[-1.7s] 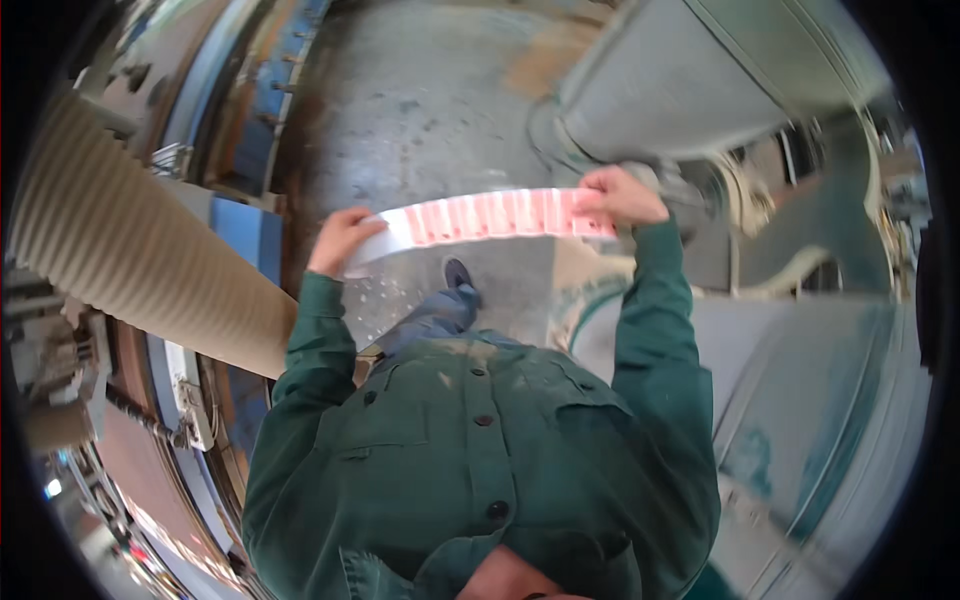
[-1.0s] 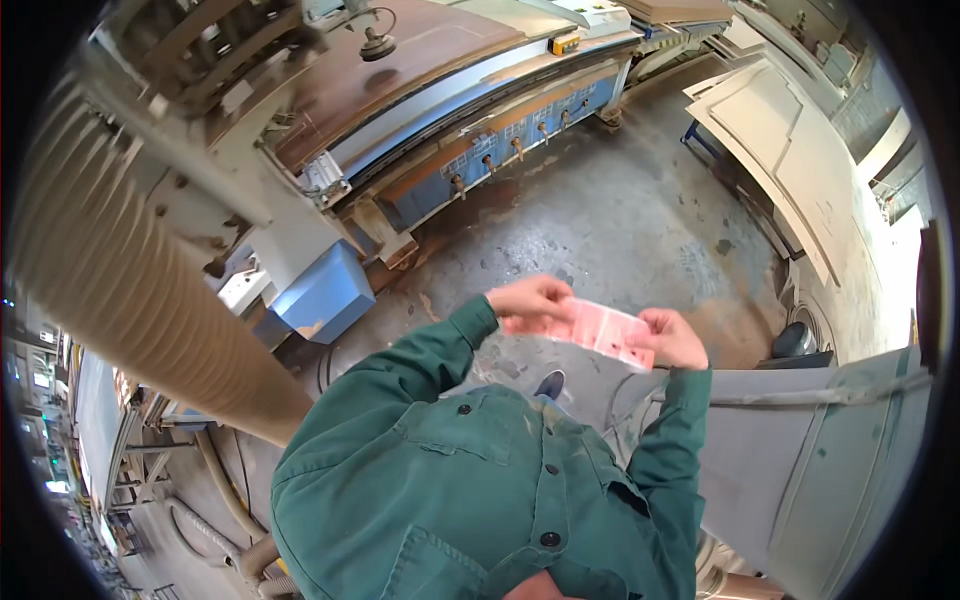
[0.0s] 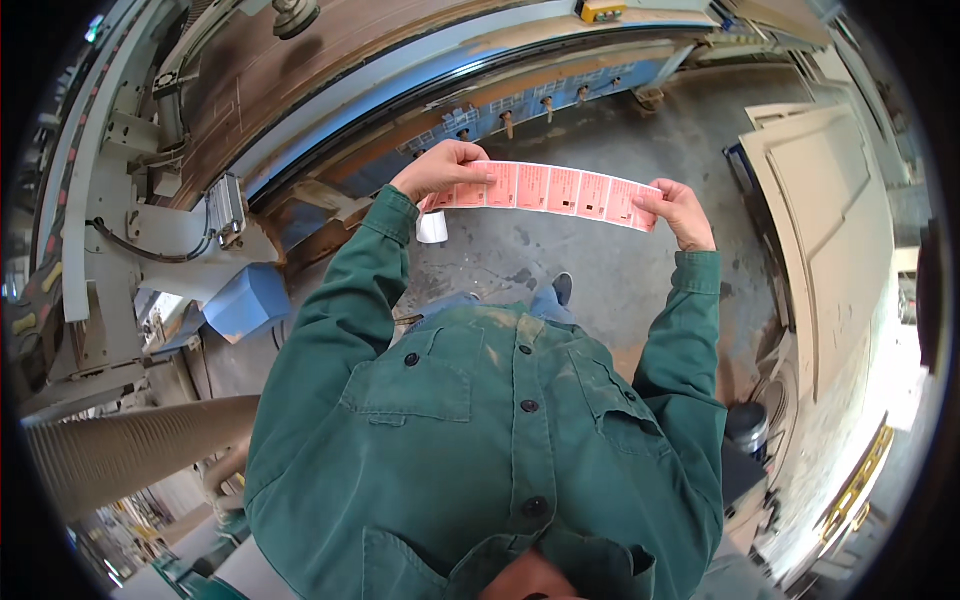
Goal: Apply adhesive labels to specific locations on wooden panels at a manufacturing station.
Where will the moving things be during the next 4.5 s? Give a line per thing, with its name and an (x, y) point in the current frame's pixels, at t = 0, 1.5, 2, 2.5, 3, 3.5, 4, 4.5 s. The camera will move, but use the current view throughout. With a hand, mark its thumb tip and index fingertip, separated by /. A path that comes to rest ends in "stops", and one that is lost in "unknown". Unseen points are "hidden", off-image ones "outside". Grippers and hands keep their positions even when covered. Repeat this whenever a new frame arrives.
white backing strip of pink labels: (540, 187) (539, 71) (557, 99) (552, 77) (564, 86) stops
pink adhesive label: hidden hidden outside outside (468, 13) stops
left hand: (493, 179)/(487, 180) (527, 67)/(526, 66) (539, 92)/(543, 97) (550, 76)/(553, 81) (557, 85)/(559, 89) stops
right hand: (638, 199)/(643, 202) (538, 45)/(531, 49) (432, 3)/outside outside (467, 15)/(461, 13) (469, 9)/(462, 1) (465, 4)/(465, 6) (467, 9)/outside

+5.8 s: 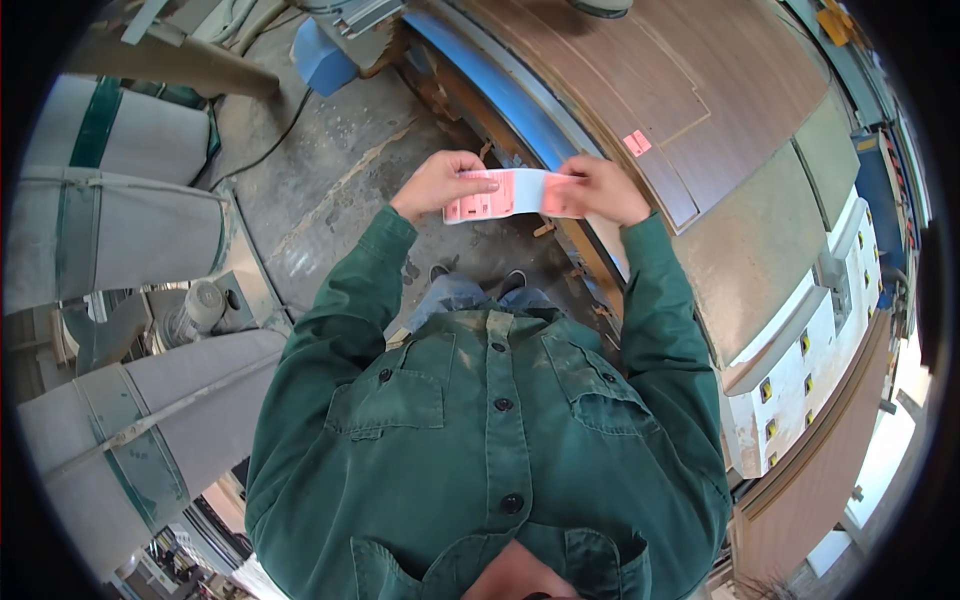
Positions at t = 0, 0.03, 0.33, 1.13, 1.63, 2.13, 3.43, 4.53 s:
white backing strip of pink labels: (513, 193) (505, 193) (511, 232) (491, 225) (496, 230) (412, 271) (201, 247) (152, 172)
pink adhesive label: hidden hidden (529, 212) (631, 85) (651, 94) (650, 93) (650, 93) hidden
pink adhesive label: hidden hidden hidden hidden hidden hidden (198, 253) (146, 185)
pink adhesive label: hidden hidden hidden hidden hidden hidden (204, 241) (150, 176)
left hand: (496, 187)/(490, 186) (497, 188)/(492, 187) (506, 199)/(520, 197) (477, 210)/(482, 218) (477, 222)/(481, 228) (406, 238)/(408, 245) (183, 269)/(187, 273) (142, 185)/(146, 186)
right hand: (552, 188)/(551, 179) (550, 190)/(548, 175) (526, 205)/(519, 180) (632, 80)/(629, 82) (650, 94)/(665, 86) (600, 118)/(618, 112) (214, 211)/(223, 207) (159, 153)/(163, 152)

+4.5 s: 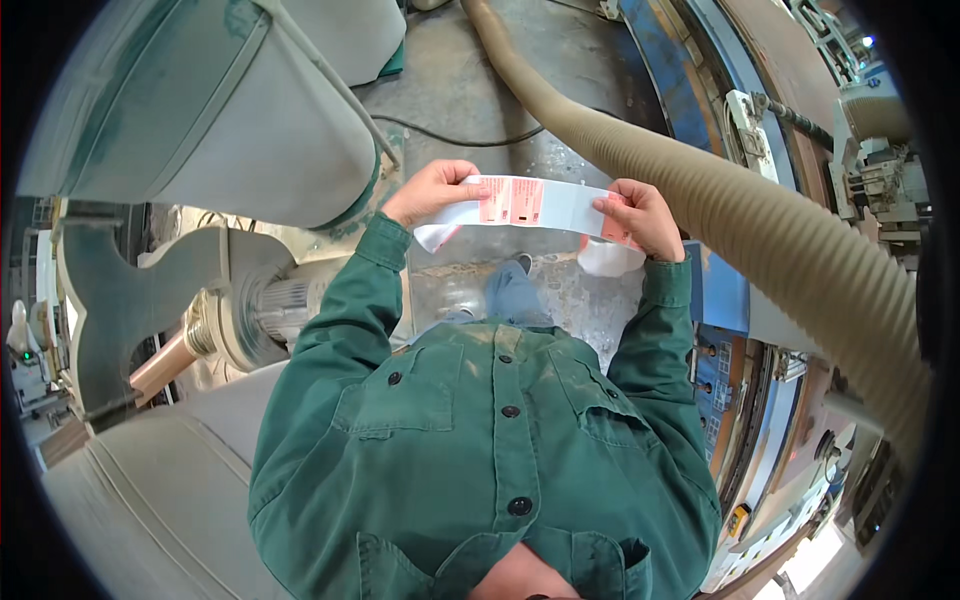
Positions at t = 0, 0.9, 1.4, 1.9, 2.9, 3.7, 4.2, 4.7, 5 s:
white backing strip of pink labels: (540, 202) (563, 53) (595, 11) (643, 3) (685, 9) (666, 16) (671, 23) (655, 15) (654, 18)
pink adhesive label: (495, 199) (526, 37) (575, 2) outside (692, 22) (713, 6) (747, 38) (758, 73) (758, 85)
pink adhesive label: (526, 201) (547, 45) (593, 9) (641, 1) hidden hidden hidden hidden hidden
left hand: (486, 191)/(484, 193) (517, 27)/(515, 31) outside outside (695, 19)/(696, 22) (664, 13)/(663, 16) (664, 16)/(665, 21) (653, 12)/(653, 16) (652, 17)/(649, 17)
right hand: (597, 203)/(605, 210) (605, 65)/(609, 76) (640, 32)/(644, 39) (678, 27)/(681, 33) (705, 20)/(707, 22) (721, 8)/(721, 9) (755, 34)/(755, 36) (758, 69)/(761, 71) (756, 80)/(760, 83)

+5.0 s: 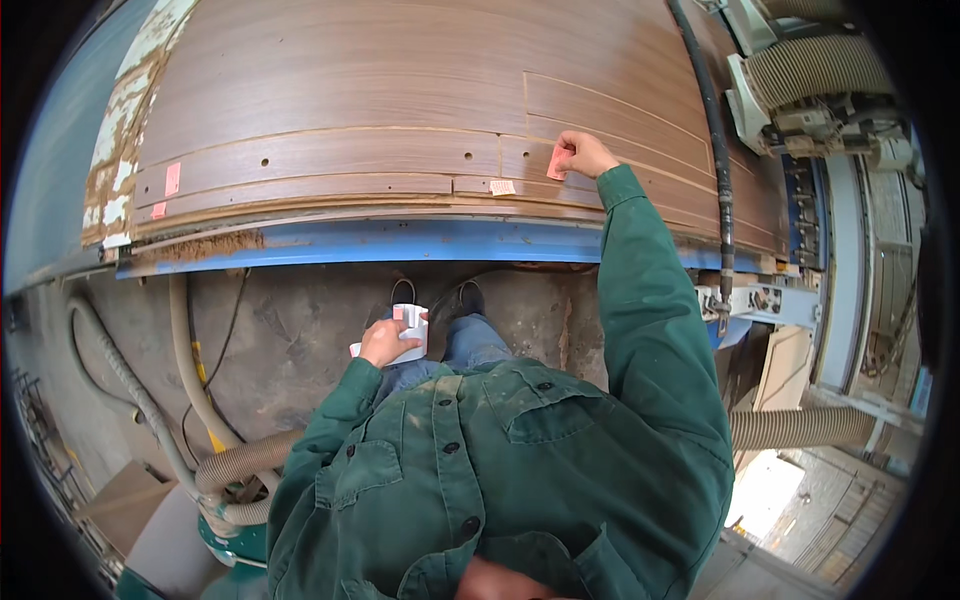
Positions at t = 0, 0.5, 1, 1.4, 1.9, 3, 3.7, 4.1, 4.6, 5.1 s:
white backing strip of pink labels: (408, 330) (458, 320) (509, 268) (502, 255) (498, 251) (598, 271) (456, 225) (470, 199) stops
pink adhesive label: hidden hidden hidden hidden hidden (601, 259) (567, 136) (538, 131) (531, 133) (526, 131)
left hand: (418, 342)/(404, 335) (471, 325)/(453, 320) (488, 272)/(472, 272) (430, 269)/(416, 274) (389, 275)/(378, 288) (605, 253)/(604, 247) (535, 214)/(521, 193) (559, 186)/(553, 149) (556, 183)/(544, 149) (554, 180)/(534, 142)
right hand: (558, 168)/(557, 154) (553, 151)/(571, 119) (543, 250)/(545, 250) (577, 235)/(578, 231) (588, 223)/(590, 221) (612, 248)/(597, 233) (568, 129)/(566, 125) (541, 129)/(537, 121) (537, 128)/(528, 120) (533, 126)/(530, 123)

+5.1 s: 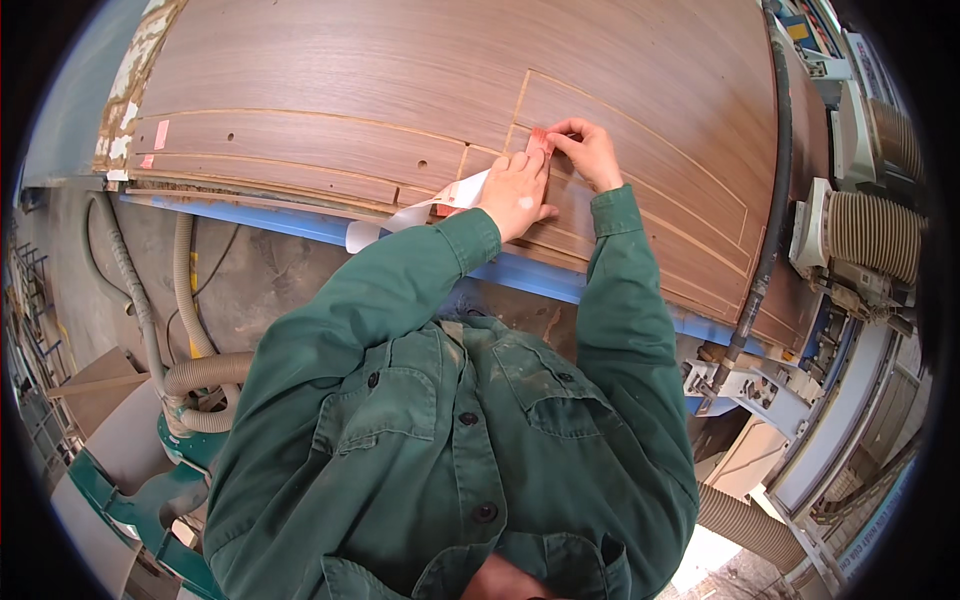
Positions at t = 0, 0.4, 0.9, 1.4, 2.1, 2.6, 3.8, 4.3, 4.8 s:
white backing strip of pink labels: (442, 202) (440, 200) (433, 201) (455, 231) (451, 257) (416, 288) (379, 272) (378, 272) (433, 254)
pink adhesive label: (538, 144) (533, 145) (529, 146) (514, 145) (488, 146) stops
pink adhesive label: hidden hidden hidden hidden (474, 256) (432, 279) (541, 113) (533, 112) (520, 118)
left hand: (553, 211)/(544, 159) (549, 212)/(544, 160) (540, 210)/(537, 161) (493, 176)/(514, 150) (449, 242)/(449, 232) (420, 257)/(434, 252) (390, 258)/(399, 260) (386, 260)/(389, 260) (385, 251)/(380, 242)
right hand: (552, 138)/(550, 133) (542, 138)/(543, 139) (533, 141)/(577, 126) (511, 152)/(499, 147) (496, 252)/(488, 233) (442, 273)/(429, 247) (528, 111)/(547, 95) (517, 124)/(549, 108) (514, 251)/(513, 245)

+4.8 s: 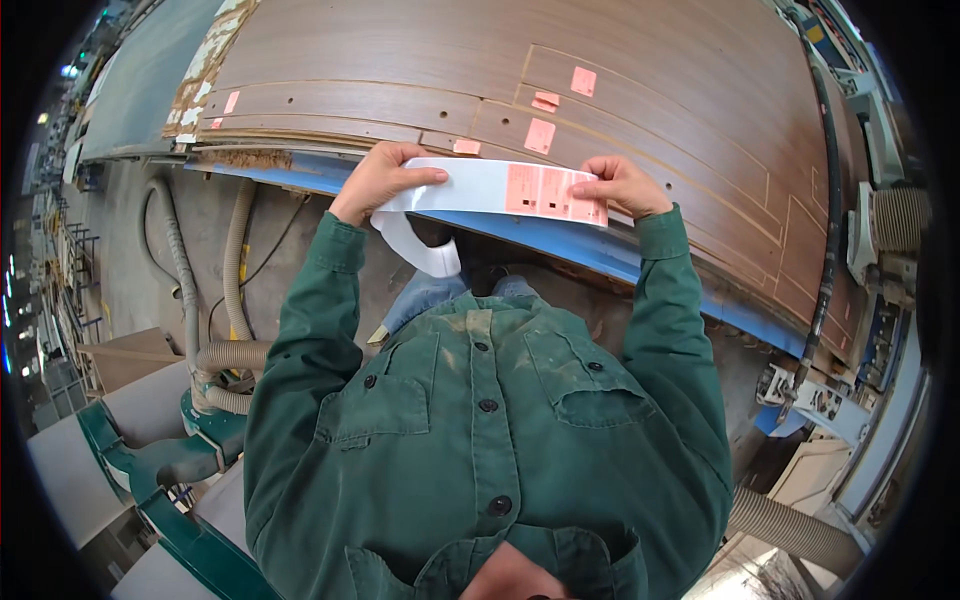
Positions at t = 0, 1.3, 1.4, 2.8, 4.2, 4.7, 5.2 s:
white backing strip of pink labels: (492, 187) (528, 304) (540, 311) (671, 410) (702, 339) (704, 358) (697, 379)
left hand: (444, 176)/(440, 173) (534, 301)/(524, 294) (547, 308)/(537, 301) (677, 411)/(672, 401) (716, 334)/(712, 330) (716, 356)/(716, 351) (712, 378)/(709, 371)
right hand: (574, 191)/(573, 189) (557, 307)/(562, 303) (571, 316)/(576, 313) (692, 421)/(691, 422) unknown

